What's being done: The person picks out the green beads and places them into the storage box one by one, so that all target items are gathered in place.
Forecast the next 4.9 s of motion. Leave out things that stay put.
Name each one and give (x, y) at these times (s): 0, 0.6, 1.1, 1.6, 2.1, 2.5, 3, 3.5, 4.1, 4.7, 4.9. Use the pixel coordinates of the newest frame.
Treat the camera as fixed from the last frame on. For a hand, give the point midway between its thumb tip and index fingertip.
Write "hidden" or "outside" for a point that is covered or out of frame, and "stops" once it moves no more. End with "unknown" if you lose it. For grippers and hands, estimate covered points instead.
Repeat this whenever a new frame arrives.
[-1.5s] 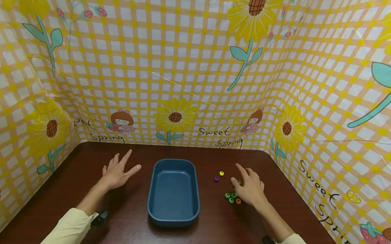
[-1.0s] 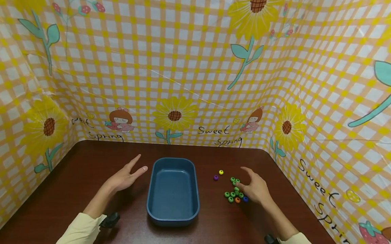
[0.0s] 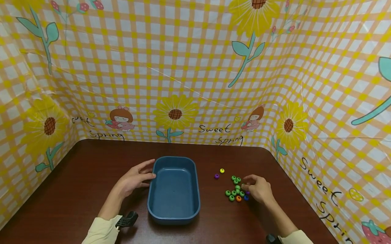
green bead: (243, 186) (243, 186) (243, 186) (243, 186) (241, 178) (232, 174) (216, 168) (199, 165) (182, 165) (180, 169) (179, 169)
right hand: (252, 182) (251, 183) (252, 184) (252, 184) (251, 178) (241, 172) (226, 167) (209, 164) (192, 164) (189, 167) (189, 167)

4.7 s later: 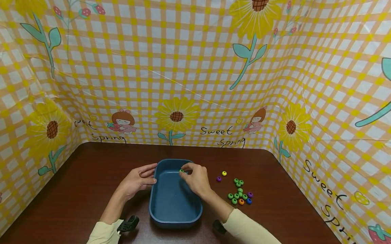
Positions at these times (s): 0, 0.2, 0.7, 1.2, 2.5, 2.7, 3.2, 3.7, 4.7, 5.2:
green bead: (181, 171) (181, 172) (181, 173) (180, 182) stops
right hand: (191, 170) (191, 170) (191, 171) (191, 171) (219, 168) (226, 166) (239, 166) (252, 168) (251, 180) (250, 181)

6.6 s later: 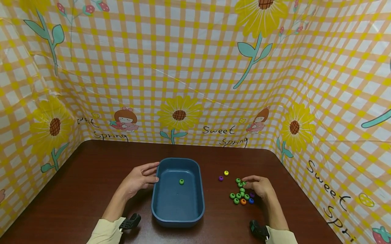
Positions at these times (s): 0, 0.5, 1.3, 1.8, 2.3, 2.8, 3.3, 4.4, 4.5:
green bead: (244, 182) (241, 176) (219, 171) (204, 171) (194, 175) (192, 176) (192, 177) (189, 188) (189, 188)
right hand: (253, 182) (250, 175) (228, 169) (213, 169) (204, 173) (202, 175) (202, 176) (202, 174) (204, 172)

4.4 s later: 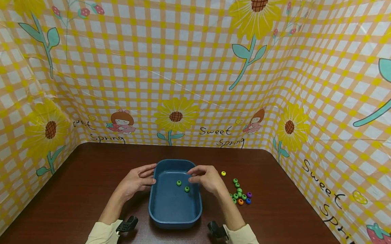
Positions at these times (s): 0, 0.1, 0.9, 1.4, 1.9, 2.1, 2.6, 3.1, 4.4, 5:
green bead: (235, 181) (235, 181) (235, 181) (235, 181) (235, 181) (235, 181) (235, 181) (235, 181) (234, 176) (225, 167)
right hand: (200, 175) (201, 173) (217, 167) (229, 165) (240, 166) (242, 168) (244, 173) (243, 177) (243, 175) (234, 165)

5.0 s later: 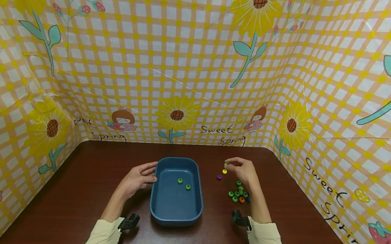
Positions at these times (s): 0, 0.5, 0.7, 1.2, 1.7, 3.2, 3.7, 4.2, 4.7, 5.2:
green bead: (226, 165) (217, 164) (211, 164) (200, 168) (190, 175) (185, 182) (182, 189) stops
right hand: (235, 163) (226, 163) (220, 164) (209, 167) (199, 174) (195, 182) (195, 182) (196, 179) (211, 170) (225, 166)

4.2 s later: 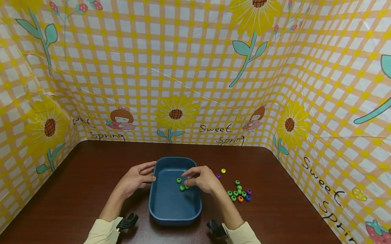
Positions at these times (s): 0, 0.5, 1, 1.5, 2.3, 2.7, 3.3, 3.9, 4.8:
green bead: (237, 182) (237, 182) (237, 182) (237, 182) (237, 182) (237, 182) (236, 181) (233, 175) (204, 168)
right hand: (195, 178) (210, 169) (223, 165) (237, 165) (245, 176) (245, 179) (246, 180) (241, 173) (214, 167)

